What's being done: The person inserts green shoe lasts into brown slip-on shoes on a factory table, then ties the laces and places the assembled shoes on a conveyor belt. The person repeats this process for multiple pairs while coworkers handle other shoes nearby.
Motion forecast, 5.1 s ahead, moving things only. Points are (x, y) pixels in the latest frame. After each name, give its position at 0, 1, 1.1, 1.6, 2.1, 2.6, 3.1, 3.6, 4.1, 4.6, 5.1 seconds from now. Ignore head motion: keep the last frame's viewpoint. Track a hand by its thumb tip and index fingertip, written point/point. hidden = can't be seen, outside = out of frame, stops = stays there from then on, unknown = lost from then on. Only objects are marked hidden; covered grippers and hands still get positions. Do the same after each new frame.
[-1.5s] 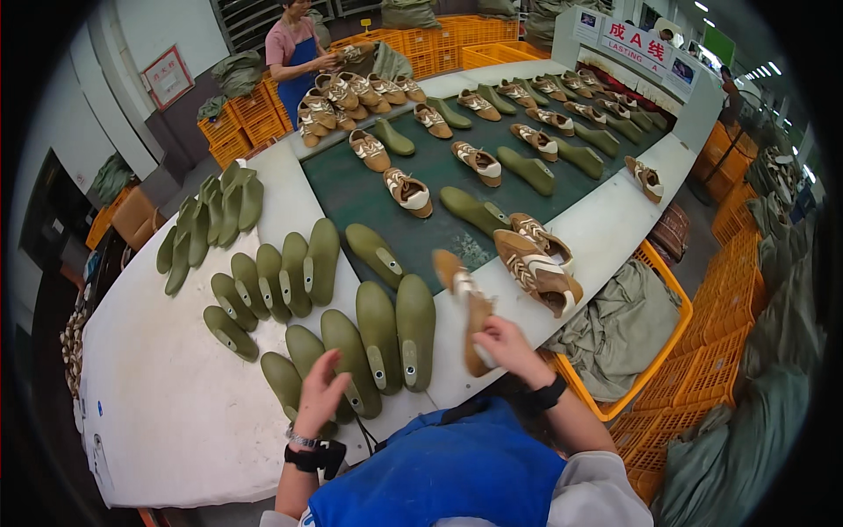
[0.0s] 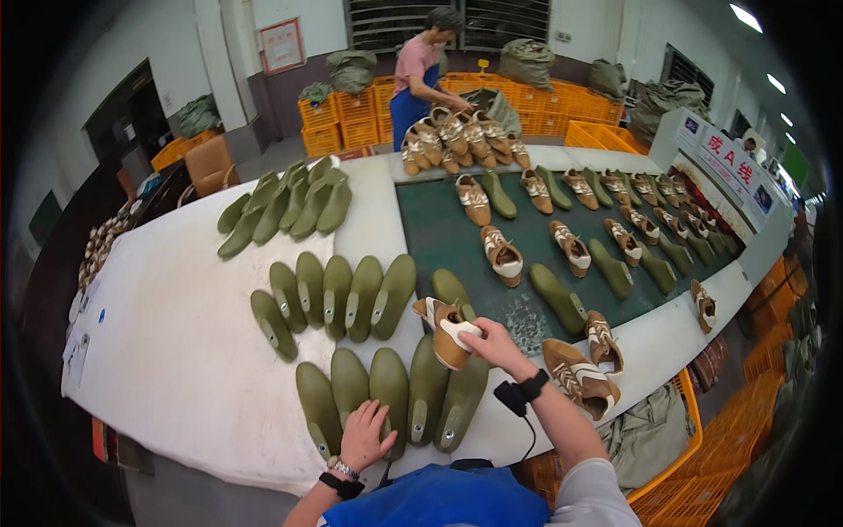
brown sneaker with white stripes: (447, 329) (452, 277) (448, 273) (426, 268) (430, 260) (448, 272) stops
brown sneaker with white stripes: (580, 378) (580, 378) (580, 378) (580, 378) (580, 378) (575, 369) (595, 397) (595, 397) (525, 391) (450, 395) (458, 428)
brown sneaker with white stripes: (602, 343) (602, 343) (602, 343) (602, 343) (602, 343) (602, 343) (608, 353) (562, 370) (571, 384) stops
left hand: (394, 434)/(384, 409) (392, 436)/(383, 414) (393, 437)/(384, 414) (391, 439)/(383, 413) (389, 438)/(380, 411) (379, 433)/(374, 408) (377, 424)/(371, 401) (378, 423)/(373, 401) (380, 426)/(376, 402) (372, 394)/(390, 368) (431, 429)/(435, 393)
right hand: (460, 337)/(464, 334) (449, 302)/(455, 291) (442, 300)/(447, 289) (426, 302)/(431, 296) (428, 296)/(425, 283) (573, 402)/(591, 381) (588, 378)/(595, 374) (588, 424)/(585, 416) (503, 410)/(521, 381) (405, 451)/(408, 445) (452, 430)/(452, 396)

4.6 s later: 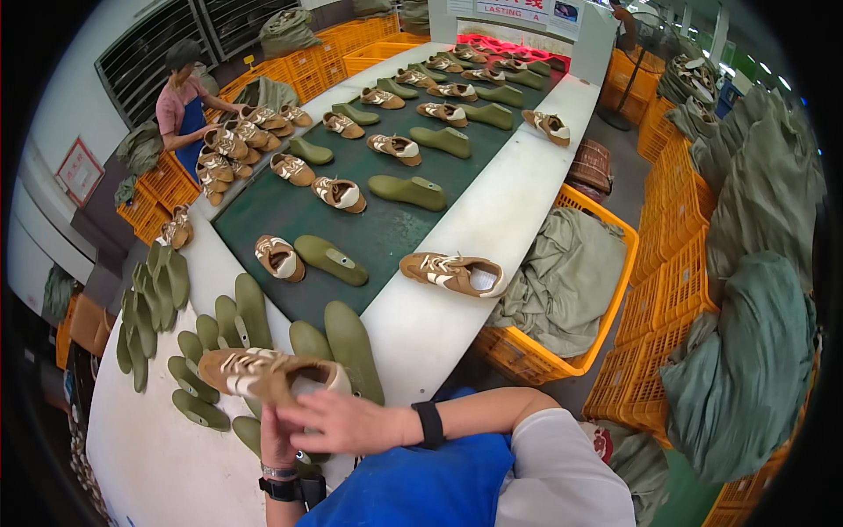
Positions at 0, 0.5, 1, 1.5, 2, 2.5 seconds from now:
brown sneaker with white stripes: (270, 377) (204, 414) (178, 426) (188, 423) (178, 425) (318, 351)
left hand: (265, 411)/(274, 378) (325, 408)/(316, 372) (316, 404)/(302, 393) (297, 411)/(289, 401) (330, 430)/(333, 424) (330, 427)/(321, 401)
right hand: (315, 442)/(310, 436) (342, 397)/(311, 369) (342, 391)/(321, 377) (364, 403)/(354, 413) (365, 372)/(355, 344) (411, 332)/(395, 317)

